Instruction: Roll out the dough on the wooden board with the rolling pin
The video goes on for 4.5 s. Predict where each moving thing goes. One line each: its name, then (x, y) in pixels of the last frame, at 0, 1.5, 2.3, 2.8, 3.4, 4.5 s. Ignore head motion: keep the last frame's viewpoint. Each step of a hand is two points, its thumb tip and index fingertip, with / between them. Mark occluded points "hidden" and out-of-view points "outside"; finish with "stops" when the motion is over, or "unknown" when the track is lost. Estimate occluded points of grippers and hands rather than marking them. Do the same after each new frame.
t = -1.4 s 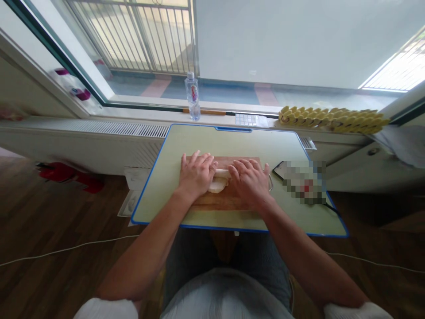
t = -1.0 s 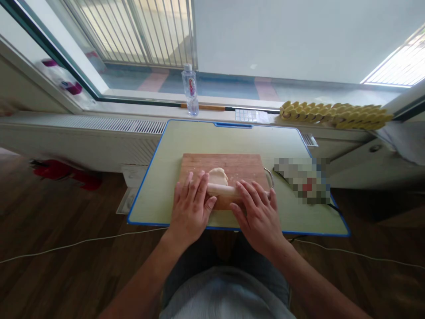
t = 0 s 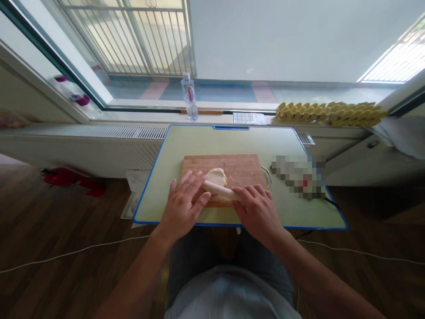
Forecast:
wooden rolling pin: (224, 191) (228, 186) (226, 177) (231, 189) (228, 184) (228, 183)
left hand: (205, 192)/(205, 176) (196, 183)/(199, 177) (210, 166)/(210, 160) (215, 198)/(209, 178) (218, 189)/(213, 171) (216, 183)/(214, 168)
right hand: (235, 201)/(232, 192) (248, 197)/(245, 187) (230, 168)/(233, 160) (236, 192)/(237, 179) (236, 186)/(237, 174) (235, 181)/(236, 170)

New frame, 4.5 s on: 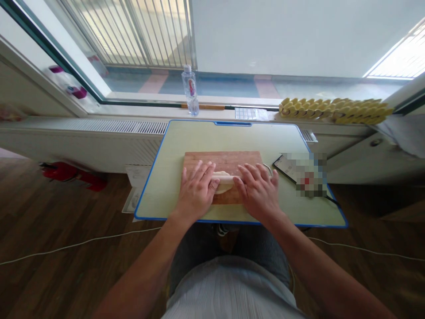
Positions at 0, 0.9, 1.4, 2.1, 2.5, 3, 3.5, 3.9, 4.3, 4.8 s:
wooden rolling pin: (230, 180) (232, 187) (229, 172) (230, 182) (230, 189) (229, 179) (231, 190) (229, 176) (228, 180) (225, 170)
left hand: (218, 180)/(216, 165) (220, 202)/(217, 180) (218, 168)/(215, 160) (220, 186)/(215, 168) (218, 197)/(214, 176) (219, 181)/(214, 164) (218, 201)/(213, 179) (214, 176)/(210, 163) (214, 192)/(209, 172) (209, 172)/(207, 162)
right hand: (237, 178)/(238, 167) (239, 191)/(238, 177) (235, 165)/(236, 160) (236, 186)/(240, 169) (236, 199)/(240, 180) (236, 181)/(240, 165) (241, 197)/(243, 179) (237, 174)/(240, 161) (235, 182)/(237, 165) (227, 164)/(229, 155)

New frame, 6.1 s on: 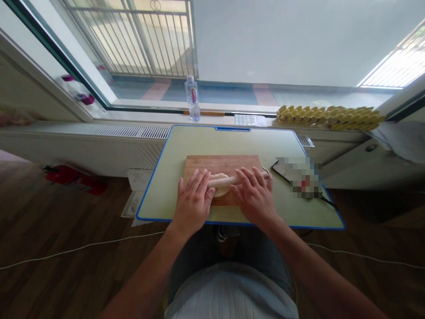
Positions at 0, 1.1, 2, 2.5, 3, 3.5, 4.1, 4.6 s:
wooden rolling pin: (230, 181) (232, 190) (232, 188) (226, 180) (227, 180) (231, 185) (222, 172) (224, 175)
left hand: (212, 189)/(211, 173) (213, 212)/(215, 190) (220, 211)/(215, 188) (220, 192)/(214, 174) (220, 193)/(214, 174) (223, 206)/(216, 182) (217, 177)/(207, 164) (212, 178)/(209, 166)
right hand: (233, 186)/(236, 171) (235, 194)/(237, 179) (234, 190)/(236, 178) (228, 174)/(228, 170) (228, 176)/(228, 170) (232, 186)/(233, 174) (223, 163)/(223, 161) (224, 168)/(225, 164)

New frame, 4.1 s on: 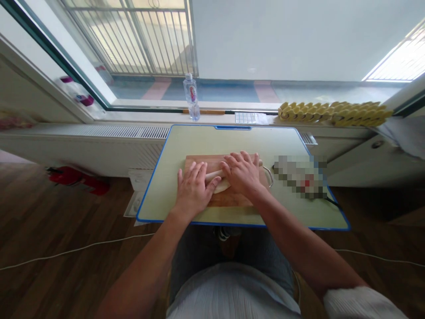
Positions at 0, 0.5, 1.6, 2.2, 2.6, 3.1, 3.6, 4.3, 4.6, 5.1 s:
wooden rolling pin: (222, 173) (224, 175) (233, 188) (235, 190) (226, 179) (228, 181) (227, 179) (227, 189) (225, 175) (228, 190)
left hand: (217, 178)/(207, 164) (212, 179)/(209, 166) (222, 214)/(217, 189) (223, 219)/(218, 193) (224, 190)/(212, 169) (223, 195)/(213, 173) (223, 193)/(213, 170) (223, 208)/(214, 181) (222, 178)/(212, 162) (220, 208)/(213, 182)
right hand: (223, 163)/(224, 160) (225, 168)/(225, 164) (236, 196)/(236, 178) (238, 198)/(237, 181) (228, 174)/(230, 163) (229, 181)/(232, 168) (229, 184)/(231, 168) (233, 200)/(235, 180) (226, 177)/(232, 162) (235, 202)/(237, 181)

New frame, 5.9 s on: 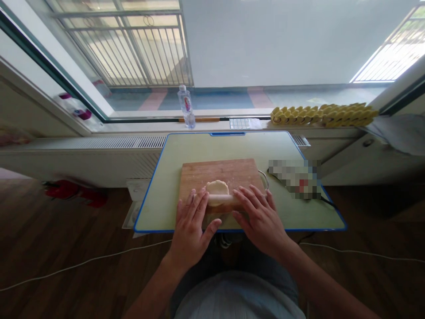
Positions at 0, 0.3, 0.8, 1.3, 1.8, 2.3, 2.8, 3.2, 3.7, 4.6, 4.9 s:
wooden rolling pin: (225, 198) (223, 188) (224, 187) (227, 199) (227, 198) (234, 174) (241, 170) (240, 171) (236, 171) (224, 178) (226, 178)
piece of pale dough: (217, 192) (217, 192) (217, 192) (217, 192) (217, 192) (218, 189) (225, 188) (221, 184) (221, 186) (216, 171) (216, 171)
left hand: (217, 219)/(209, 192) (218, 201)/(207, 179) (217, 199)/(208, 179) (214, 224)/(211, 200) (202, 216)/(204, 199) (208, 201)/(212, 192) (234, 202)/(233, 186) (225, 195)/(227, 191) (222, 199)/(223, 195) (210, 168)/(215, 165) (212, 171)/(216, 165)
right hand: (235, 210)/(233, 192) (230, 187)/(232, 174) (232, 189)/(234, 178) (239, 202)/(238, 191) (241, 200)/(242, 193) (242, 185)/(245, 180) (248, 184)/(251, 178) (249, 184)/(251, 178) (245, 184)/(249, 178) (233, 172)/(233, 174) (237, 171)/(235, 170)

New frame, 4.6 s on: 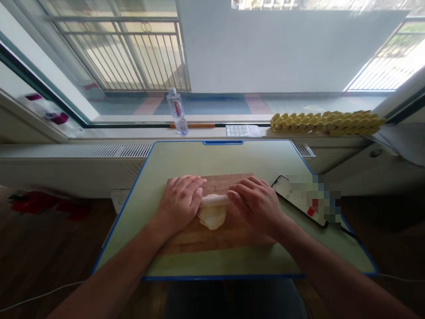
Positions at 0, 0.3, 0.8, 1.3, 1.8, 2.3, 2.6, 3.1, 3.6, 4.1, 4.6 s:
wooden rolling pin: (218, 200) (220, 200) (216, 190) (212, 175) (211, 178) (211, 178) (216, 183) (217, 186) (217, 185) (217, 192) (215, 179)
left hand: (201, 187)/(207, 181) (203, 192)/(208, 182) (199, 180)/(199, 185) (193, 166)/(198, 161) (192, 170)/(195, 160) (194, 168)/(196, 162) (199, 174)/(202, 167) (201, 177)/(204, 169) (202, 177)/(206, 168) (204, 184)/(208, 172) (200, 170)/(202, 163)
right hand: (228, 193)/(229, 194) (234, 191)/(232, 188) (229, 178)/(234, 182) (227, 167)/(229, 171) (220, 169)/(224, 164) (223, 171)/(224, 170) (229, 172)/(228, 167) (228, 176)/(230, 172) (227, 178)/(230, 170) (228, 185)/(227, 180) (228, 171)/(229, 165)

